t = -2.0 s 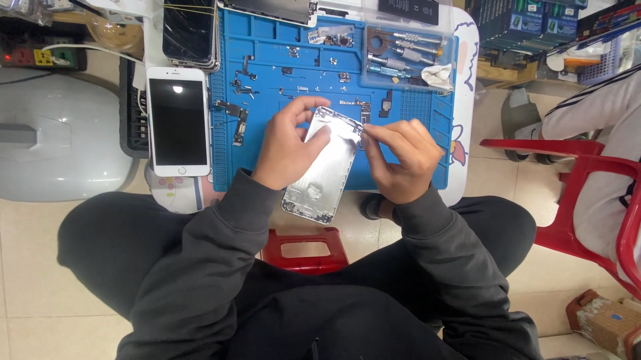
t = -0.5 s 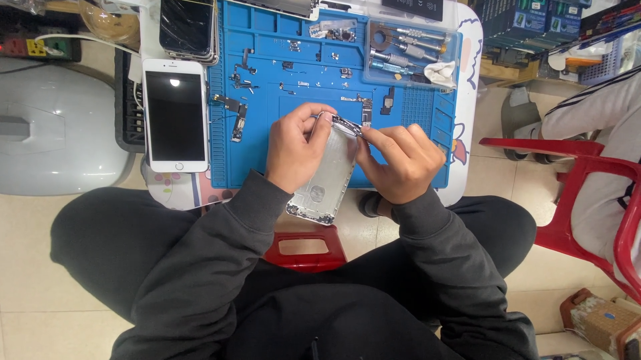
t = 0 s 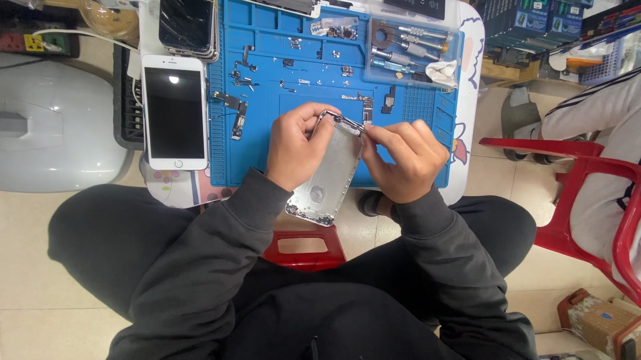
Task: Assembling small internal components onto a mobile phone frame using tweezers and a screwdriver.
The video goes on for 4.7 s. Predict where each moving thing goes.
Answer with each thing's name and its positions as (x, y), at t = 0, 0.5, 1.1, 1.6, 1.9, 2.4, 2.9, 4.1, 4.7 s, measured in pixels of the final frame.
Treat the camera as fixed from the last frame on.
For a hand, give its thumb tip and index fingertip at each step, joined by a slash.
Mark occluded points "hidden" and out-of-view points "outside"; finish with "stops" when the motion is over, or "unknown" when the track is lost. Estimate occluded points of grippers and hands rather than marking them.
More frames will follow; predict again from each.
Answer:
silver phone back housing: (327, 170) (325, 178) (324, 184) (329, 178) (323, 175) (321, 175) (319, 172) (320, 166) (322, 171)
curved metal tweezers: (359, 126) (379, 129) (375, 105) (374, 111) (381, 107) (396, 91) (382, 115) (357, 131) (357, 134)
left hand: (328, 119)/(341, 118) (323, 124)/(337, 123) (326, 125)/(335, 132) (326, 134)/(337, 143) (328, 126)/(333, 142) (324, 126)/(330, 142) (321, 122)/(326, 139) (319, 119)/(320, 142) (324, 119)/(312, 148)
right hand: (364, 129)/(363, 128) (374, 126)/(373, 123) (375, 134)/(355, 129) (358, 126)/(350, 133) (361, 125)/(355, 128) (386, 119)/(365, 104) (394, 119)/(377, 105) (360, 131)/(359, 128) (356, 135)/(359, 131)

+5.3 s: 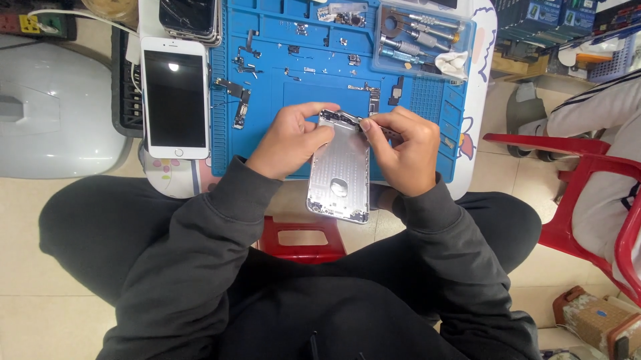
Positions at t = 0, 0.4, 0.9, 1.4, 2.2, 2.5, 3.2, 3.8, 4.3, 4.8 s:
silver phone back housing: (340, 167) (338, 167) (333, 165) (326, 152) (329, 87) (313, 111) (303, 107) (313, 109) stops
curved metal tweezers: (379, 128) (380, 127) (386, 103) (380, 112) (381, 114) (364, 123) (336, 126) (334, 119) (334, 118) (333, 123)
left hand: (325, 139)/(336, 111) (325, 135)/(334, 111) (323, 132)/(335, 111) (320, 104)/(318, 83) (373, 159)/(317, 67) (348, 142)/(327, 67) (304, 149)/(317, 77) (303, 147)/(321, 79) stops
right hand: (367, 117)/(364, 125) (367, 118)/(364, 125) (385, 111)/(379, 107) (364, 117)/(363, 135) (365, 117)/(359, 130) (348, 121)/(343, 130) (335, 127)/(331, 119) (332, 118)/(328, 115) (332, 116)/(327, 113) (326, 123)/(327, 117)

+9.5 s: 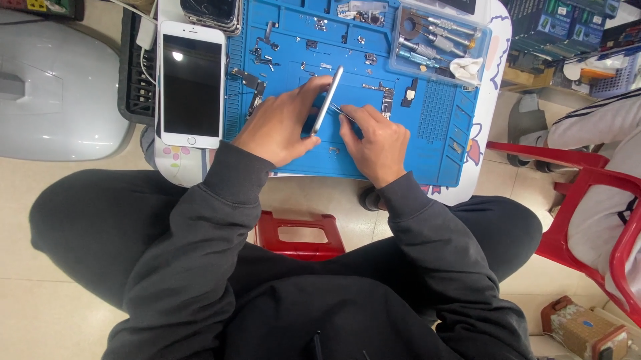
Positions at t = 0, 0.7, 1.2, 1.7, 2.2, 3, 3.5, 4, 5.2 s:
silver phone back housing: (327, 101) (327, 101) (328, 102) (330, 90) (361, 97) (385, 90) (390, 86) (384, 88) (380, 93)
curved metal tweezers: (346, 115) (349, 117) (364, 112) (461, 123) (481, 154) stops
left hand: (315, 139)/(335, 81) (315, 140)/(335, 83) (316, 141)/(335, 83) (335, 139)/(339, 77) (359, 162)/(359, 86) (343, 127)/(347, 94) (261, 108)/(255, 101) (258, 108)/(261, 92) (261, 110)/(252, 111)
right hand: (343, 115)/(342, 111) (340, 118)/(342, 113) (354, 112)/(355, 107) (448, 125)/(452, 123) (447, 123)/(460, 124) (404, 86)/(398, 95) (410, 83)/(403, 89) (407, 85)/(398, 90) (401, 88)/(394, 93)

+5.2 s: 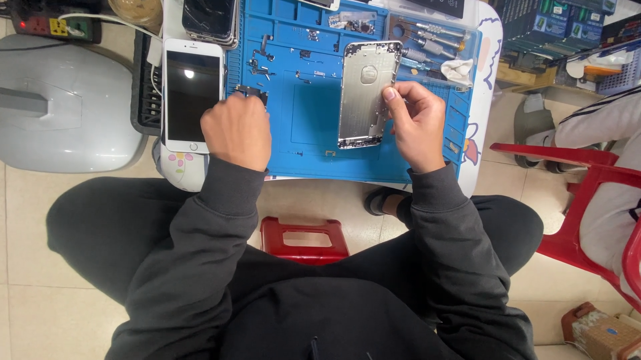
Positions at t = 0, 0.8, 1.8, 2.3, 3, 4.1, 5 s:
silver phone back housing: (369, 95) (364, 96) (352, 97) (358, 95) (349, 97) (343, 77) (347, 75)
black speaker module with antenna cable: (254, 95) (270, 101) (360, 136) (366, 133) (361, 131) (355, 115) (358, 117)
left hand: (259, 116)/(250, 118) (267, 106)/(263, 106) (339, 141)/(337, 142) (340, 144)/(337, 142) (331, 122)/(341, 108) (327, 111)/(336, 93) (331, 121)/(337, 92)
right hand: (389, 90)/(382, 95) (385, 89)/(379, 95) (371, 95)/(364, 100) (377, 92)/(370, 97) (375, 94)/(367, 94) (353, 117)/(364, 101) (360, 117)/(370, 104)

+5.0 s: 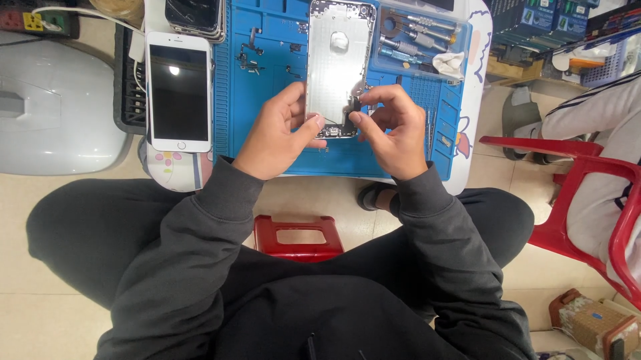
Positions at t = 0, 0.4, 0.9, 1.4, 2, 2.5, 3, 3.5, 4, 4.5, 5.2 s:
silver phone back housing: (340, 70) (339, 70) (341, 71) (341, 72) (341, 72) (338, 70) (344, 73) (347, 73) (355, 80) stops
black speaker module with antenna cable: (352, 113) (352, 113) (352, 113) (352, 114) (353, 115) (351, 119) (358, 122) (361, 122) (365, 124) (363, 125) (357, 125)
left hand: (324, 118)/(330, 88) (323, 126)/(327, 89) (322, 128)/(326, 87) (321, 130)/(320, 81) (319, 127)/(320, 80) (320, 125)/(319, 81) (323, 129)/(323, 78) (322, 125)/(327, 81) (324, 124)/(333, 89) stops
right hand: (353, 113)/(363, 100) (351, 116)/(363, 102) (346, 119)/(363, 100) (345, 120)/(364, 101) (344, 120)/(364, 99) (355, 116)/(379, 79) (323, 137)/(325, 129) (321, 145)/(326, 132) (325, 131)/(328, 128) (323, 139)/(326, 137) (321, 145)/(327, 139)

